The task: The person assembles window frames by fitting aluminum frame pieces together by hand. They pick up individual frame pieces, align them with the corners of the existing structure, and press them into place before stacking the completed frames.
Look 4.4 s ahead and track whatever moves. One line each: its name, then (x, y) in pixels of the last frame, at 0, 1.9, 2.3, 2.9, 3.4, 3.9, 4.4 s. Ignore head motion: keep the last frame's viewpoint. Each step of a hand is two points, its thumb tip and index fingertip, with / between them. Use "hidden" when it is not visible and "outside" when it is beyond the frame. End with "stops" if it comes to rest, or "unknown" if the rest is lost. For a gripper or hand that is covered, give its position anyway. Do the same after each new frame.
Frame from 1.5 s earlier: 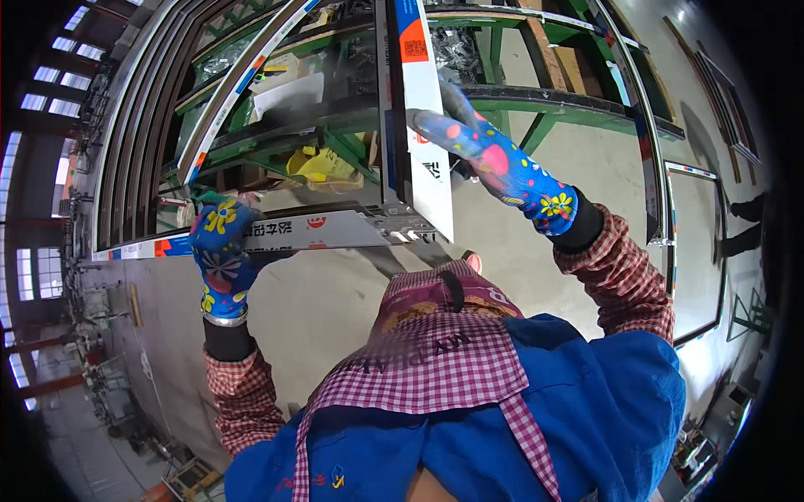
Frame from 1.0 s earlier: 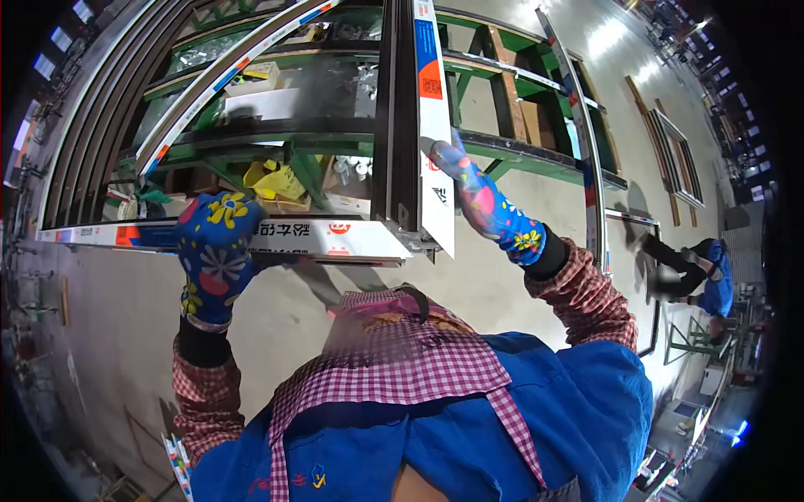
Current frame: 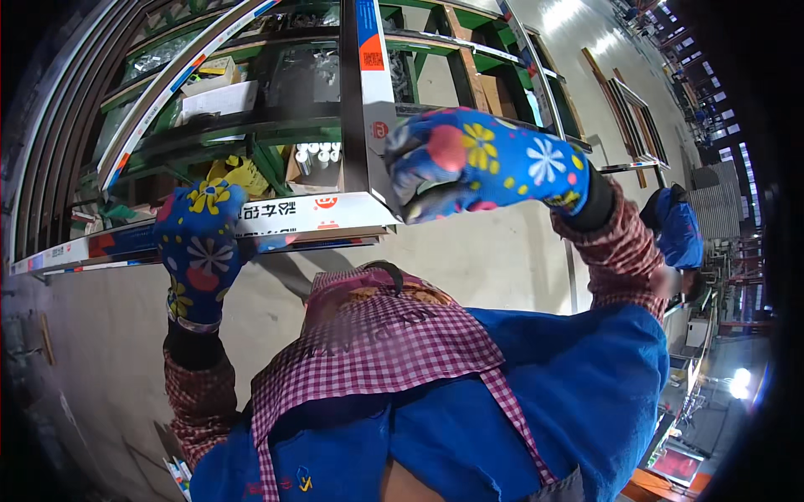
short aluminum frame bar with printed white film: (220, 227) (216, 224) (199, 223) (208, 207) stops
long aluminum frame bar with printed white film: (366, 44) (355, 35) (510, 31) stops
short aluminum frame bar with printed white film: (185, 72) (185, 72) (185, 72) (185, 72) (274, 55) (265, 46) (147, 82)
left hand: (264, 227)/(238, 197) (232, 216)/(231, 198) (288, 241)/(251, 171) (168, 147)/(161, 134) (207, 151)/(203, 128) (221, 121)/(231, 120) (62, 212)/(79, 175)
right hand: (431, 220)/(416, 188) (391, 179)/(349, 192) (180, 75)/(172, 75) (499, 200)/(490, 163) (494, 170)/(495, 150) (306, 88)/(312, 95) (191, 18)/(175, 33)

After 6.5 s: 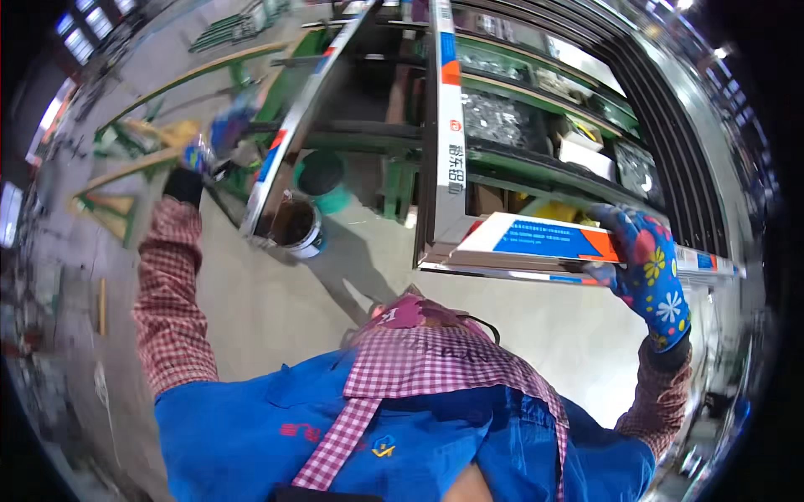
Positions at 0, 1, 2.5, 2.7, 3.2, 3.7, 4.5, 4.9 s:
short aluminum frame bar with printed white film: (609, 247) (636, 288) (670, 290) (664, 298) (659, 299) (638, 278) (652, 257) (731, 301)
long aluminum frame bar with Yudong lettering: (310, 90) (445, 47) (471, 74) (472, 77) (460, 68) (469, 41) outside outside
left hand: (240, 131)/(251, 108) (410, 164)/(433, 161) (465, 209)/(475, 200) (458, 201)/(466, 202) (452, 168)/(451, 190) (446, 131)/(466, 113) (650, 234)/(651, 192) (725, 296)/(731, 273)
right hand: (581, 269)/(601, 212) (573, 282)/(606, 240) (580, 272)/(614, 244) (584, 282)/(606, 250) (583, 280)/(608, 250) (570, 261)/(595, 227) (691, 381)/(705, 369) (709, 359)/(715, 354)

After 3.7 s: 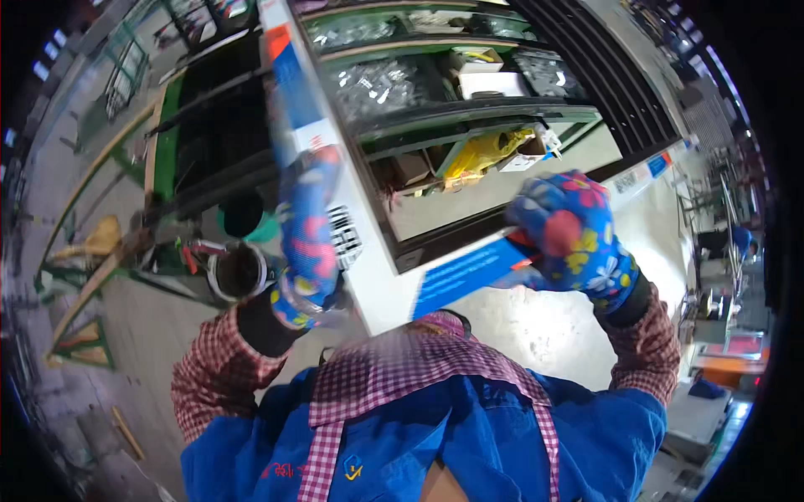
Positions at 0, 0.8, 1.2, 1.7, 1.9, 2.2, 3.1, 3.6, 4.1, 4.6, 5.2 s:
short aluminum frame bar with printed white film: (578, 211) (585, 242) (698, 192) (691, 148) (686, 146) (681, 143) (661, 135) (663, 145) (666, 144) (672, 138) (682, 143)
long aluminum frame bar with Yudong lettering: (289, 56) (664, 65) stops
long aluminum frame bar with corner connectors: hidden (689, 153) (689, 153) (689, 153) (689, 153) (666, 111) (659, 107) (659, 107) (666, 107) (665, 106) (577, 39)
left hand: (308, 198)/(320, 157) (580, 188)/(568, 142) (676, 173)/(675, 150) (699, 145)/(690, 132) (683, 122)/(677, 115) (666, 123)/(658, 118) (663, 113)/(655, 106) (661, 120)/(654, 111) (660, 114)/(649, 109) (668, 118)/(662, 106) (673, 149)/(670, 136)
right hand: (499, 263)/(515, 215) (670, 264)/(680, 249) (679, 219)/(684, 212) (681, 181)/(682, 184) (670, 148)/(668, 153) (648, 143)/(646, 145) (648, 143)/(650, 143) (649, 145)/(647, 142) (648, 149)/(645, 136) (644, 152)/(638, 141) (666, 118)/(663, 111)

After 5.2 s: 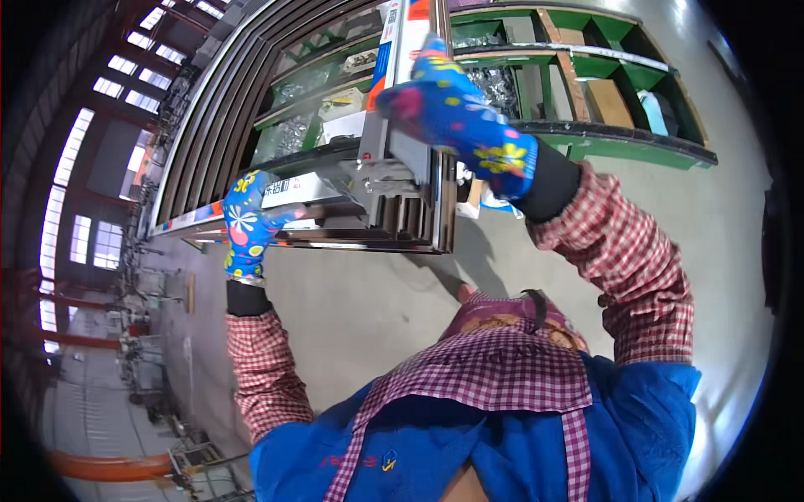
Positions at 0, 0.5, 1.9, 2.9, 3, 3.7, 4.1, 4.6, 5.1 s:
short aluminum frame bar with printed white film: (249, 201) (241, 201) (238, 212) (245, 207) (247, 206) (248, 209) (249, 214) (259, 221) (263, 248)
long aluminum frame bar with corner connectors: (404, 31) (399, 27) (363, 120) (339, 115) (345, 114) (369, 64) (390, 47) (413, 37) (428, 30)
left hand: (311, 212)/(274, 187) (312, 209)/(270, 193) (286, 206)/(263, 187) (293, 205)/(267, 186) (296, 205)/(269, 185) (300, 205)/(274, 189) (305, 208)/(287, 198) (284, 237)/(262, 199) (221, 235)/(216, 219)
right hand: (389, 126)/(384, 110) (360, 121)/(385, 89) (331, 114)/(323, 112) (311, 114)/(312, 113) (314, 117)/(316, 118) (328, 112)/(337, 136) (342, 130)/(338, 125) (376, 79)/(353, 86) (411, 98)/(412, 65)

